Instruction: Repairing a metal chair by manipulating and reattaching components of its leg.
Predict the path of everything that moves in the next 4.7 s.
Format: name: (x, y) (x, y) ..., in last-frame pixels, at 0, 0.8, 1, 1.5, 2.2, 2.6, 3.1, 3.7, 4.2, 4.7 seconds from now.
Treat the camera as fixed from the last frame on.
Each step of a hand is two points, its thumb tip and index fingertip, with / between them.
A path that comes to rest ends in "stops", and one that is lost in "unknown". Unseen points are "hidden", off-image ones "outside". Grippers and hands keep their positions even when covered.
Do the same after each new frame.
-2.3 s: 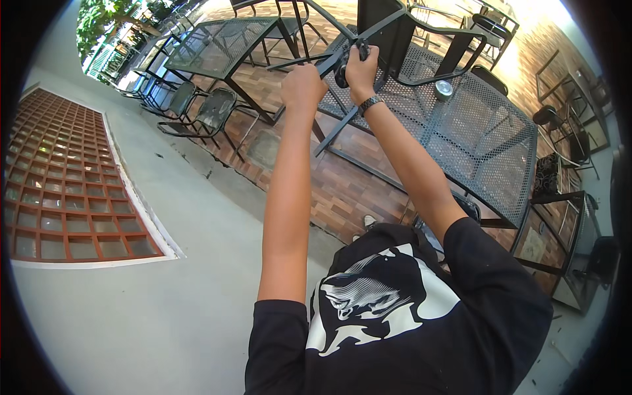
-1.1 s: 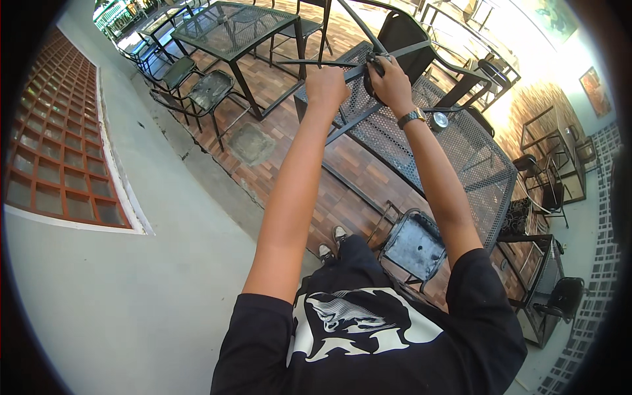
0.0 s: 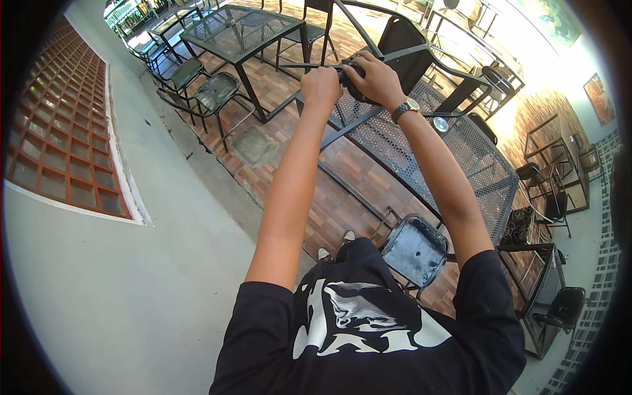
dark patterned cloth: (354, 79) (369, 77) (361, 84) (353, 79) (329, 66) (316, 55) (319, 56) (316, 57) (307, 59) (309, 60)
left hand: (334, 84)/(328, 82) (336, 82)/(334, 84) (335, 85)/(330, 83) (326, 81)/(323, 80) (302, 65)/(295, 64) (293, 67)/(286, 64) stops
right hand: (346, 67)/(353, 62) (363, 62)/(365, 57) (356, 71)/(358, 60) (347, 65)/(351, 56) (322, 52)/(330, 48) (311, 47)/(317, 41) (312, 48)/(317, 41) (310, 42)/(316, 38) (303, 47)/(309, 41) (304, 48)/(309, 41)

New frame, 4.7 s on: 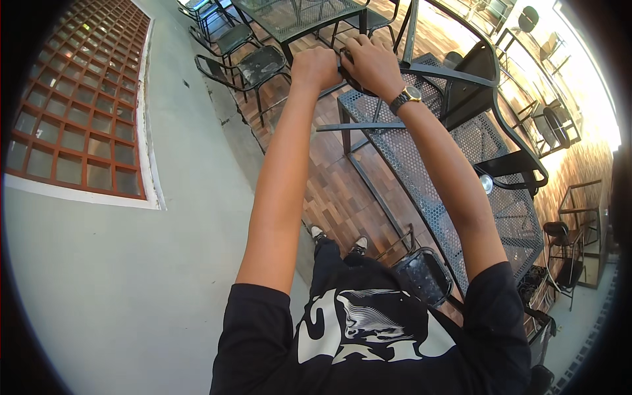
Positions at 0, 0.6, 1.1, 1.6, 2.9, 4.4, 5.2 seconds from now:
dark patterned cloth: (349, 71) (360, 70) (355, 72) (349, 65) (323, 55) (320, 31) (303, 40)
left hand: (335, 71)/(325, 66) (333, 72)/(325, 68) (337, 69)/(332, 64) (351, 63)/(338, 39) (327, 57)/(313, 47) (327, 36)/(312, 26) (310, 42)/(298, 32)
right hand: (345, 55)/(353, 47) (353, 57)/(359, 49) (344, 46)/(348, 41) (358, 30)/(341, 32) (348, 53)/(359, 68) (350, 40)/(360, 53) (337, 40)/(343, 51)

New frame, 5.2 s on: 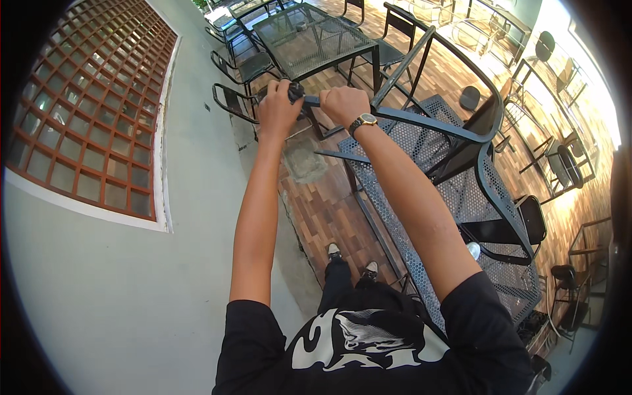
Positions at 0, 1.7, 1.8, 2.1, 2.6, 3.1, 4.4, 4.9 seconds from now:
dark patterned cloth: (293, 94) (296, 99) (302, 99) (290, 94) (296, 93) (318, 87) (300, 87) (293, 98)
left hand: (300, 97)/(288, 86) (295, 98)/(287, 86) (299, 101)/(294, 87) (294, 99)/(288, 87) (306, 90)/(292, 86) (321, 89)/(308, 78) (307, 92)/(297, 79) (305, 91)/(286, 90)
right hand: (326, 93)/(334, 104) (323, 97)/(327, 104) (324, 98)/(328, 105) (325, 96)/(332, 106) (327, 96)/(334, 102) (358, 90)/(369, 98) stops

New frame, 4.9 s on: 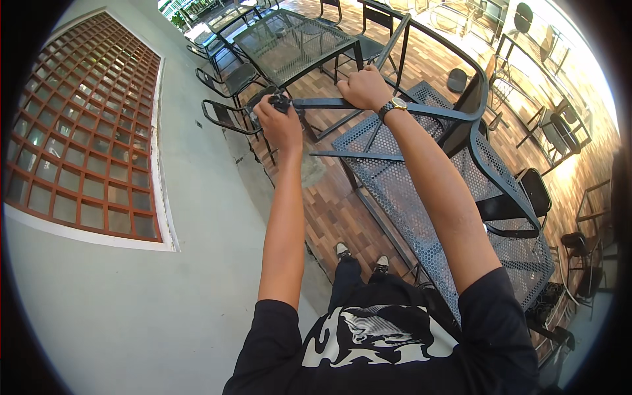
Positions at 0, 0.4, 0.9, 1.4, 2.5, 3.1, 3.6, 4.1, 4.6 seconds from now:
dark patterned cloth: (279, 103) (283, 108) (309, 95) (328, 87) (372, 76) (369, 78) (372, 79) (373, 75) (377, 72)
black metal chair: (454, 133) (454, 131) (454, 131) (453, 134) (451, 128) (441, 121) (439, 123) (443, 124) (445, 125)
left hand: (291, 95)/(272, 96) (276, 96)/(269, 107) (316, 93)/(301, 86) (330, 90)/(322, 79) (356, 110)/(349, 103) (365, 106)/(360, 104) stops
right hand: (343, 83)/(356, 93) (343, 81)/(355, 91) (340, 80)/(354, 90) (341, 81)/(353, 91) (367, 76)/(382, 63) (366, 82)/(374, 70) (367, 84)/(377, 72) (373, 81)/(380, 69) (373, 73)/(384, 63)

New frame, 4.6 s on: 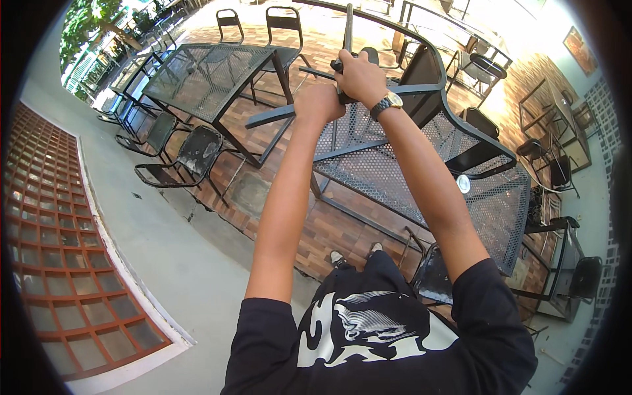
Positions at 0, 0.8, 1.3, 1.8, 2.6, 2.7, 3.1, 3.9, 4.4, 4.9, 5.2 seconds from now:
dark patterned cloth: (340, 69) (337, 73) (340, 72) (338, 67) (364, 62) (373, 60) (381, 64) (388, 82) (402, 95) stops
black metal chair: (419, 101) (418, 101) (423, 100) (427, 100) (415, 105) (416, 104) (410, 92) (395, 78) (391, 78) (390, 81) (391, 74)
left hand: (337, 106)/(328, 104) (338, 106)/(328, 105) (337, 106)/(325, 102) (349, 105)/(319, 108) (378, 123)/(349, 116) (373, 129)/(348, 114) (350, 145)/(329, 133) (360, 76)/(373, 67) (382, 87)/(393, 77) (388, 87)/(392, 84) (380, 78)/(387, 70)
right hand: (336, 72)/(344, 58) (336, 74)/(343, 63) (335, 75)/(339, 60) (333, 72)/(338, 53) (356, 70)/(368, 55) (362, 69)/(375, 55) (365, 73)/(385, 56) (380, 89)/(402, 75) (391, 102)/(418, 90) (395, 106)/(414, 92) (393, 104)/(410, 86)

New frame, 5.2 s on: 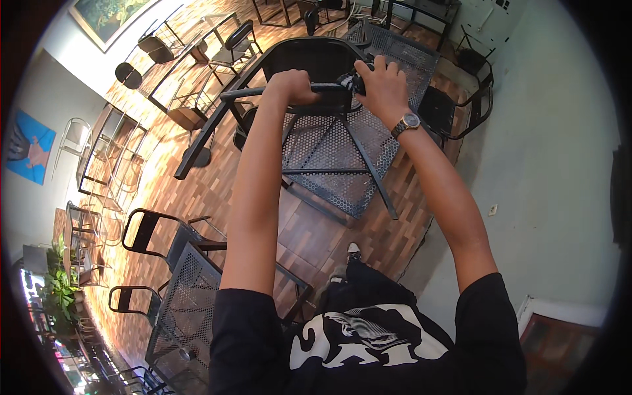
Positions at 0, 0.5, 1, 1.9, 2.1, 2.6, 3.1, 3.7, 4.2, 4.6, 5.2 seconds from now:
dark patterned cloth: (357, 81) (371, 77) (395, 82) (399, 84) (388, 83) (394, 84) (388, 81) (354, 87) (339, 81) (352, 79) (349, 76)
black metal chair: (316, 87) (310, 89) (305, 87) (299, 83) (301, 83) (301, 83) (303, 82) (300, 84) (312, 89) stops
left hand: (321, 97)/(304, 91) (322, 94)/(311, 90) (334, 99)/(327, 89) (334, 95)/(332, 91) (334, 94)/(332, 91) (337, 95)/(331, 89) (334, 93)/(330, 89) (331, 95)/(322, 90) (323, 91)/(312, 87) stops
right hand: (362, 91)/(360, 65) (370, 86)/(378, 59) (373, 80)/(389, 72) (375, 77)/(388, 79) (360, 76)/(373, 77) (366, 76)/(380, 76) (357, 78)/(374, 75) (343, 78)/(352, 74) (326, 71)/(337, 76) (343, 71)/(352, 72) (340, 70)/(350, 73)

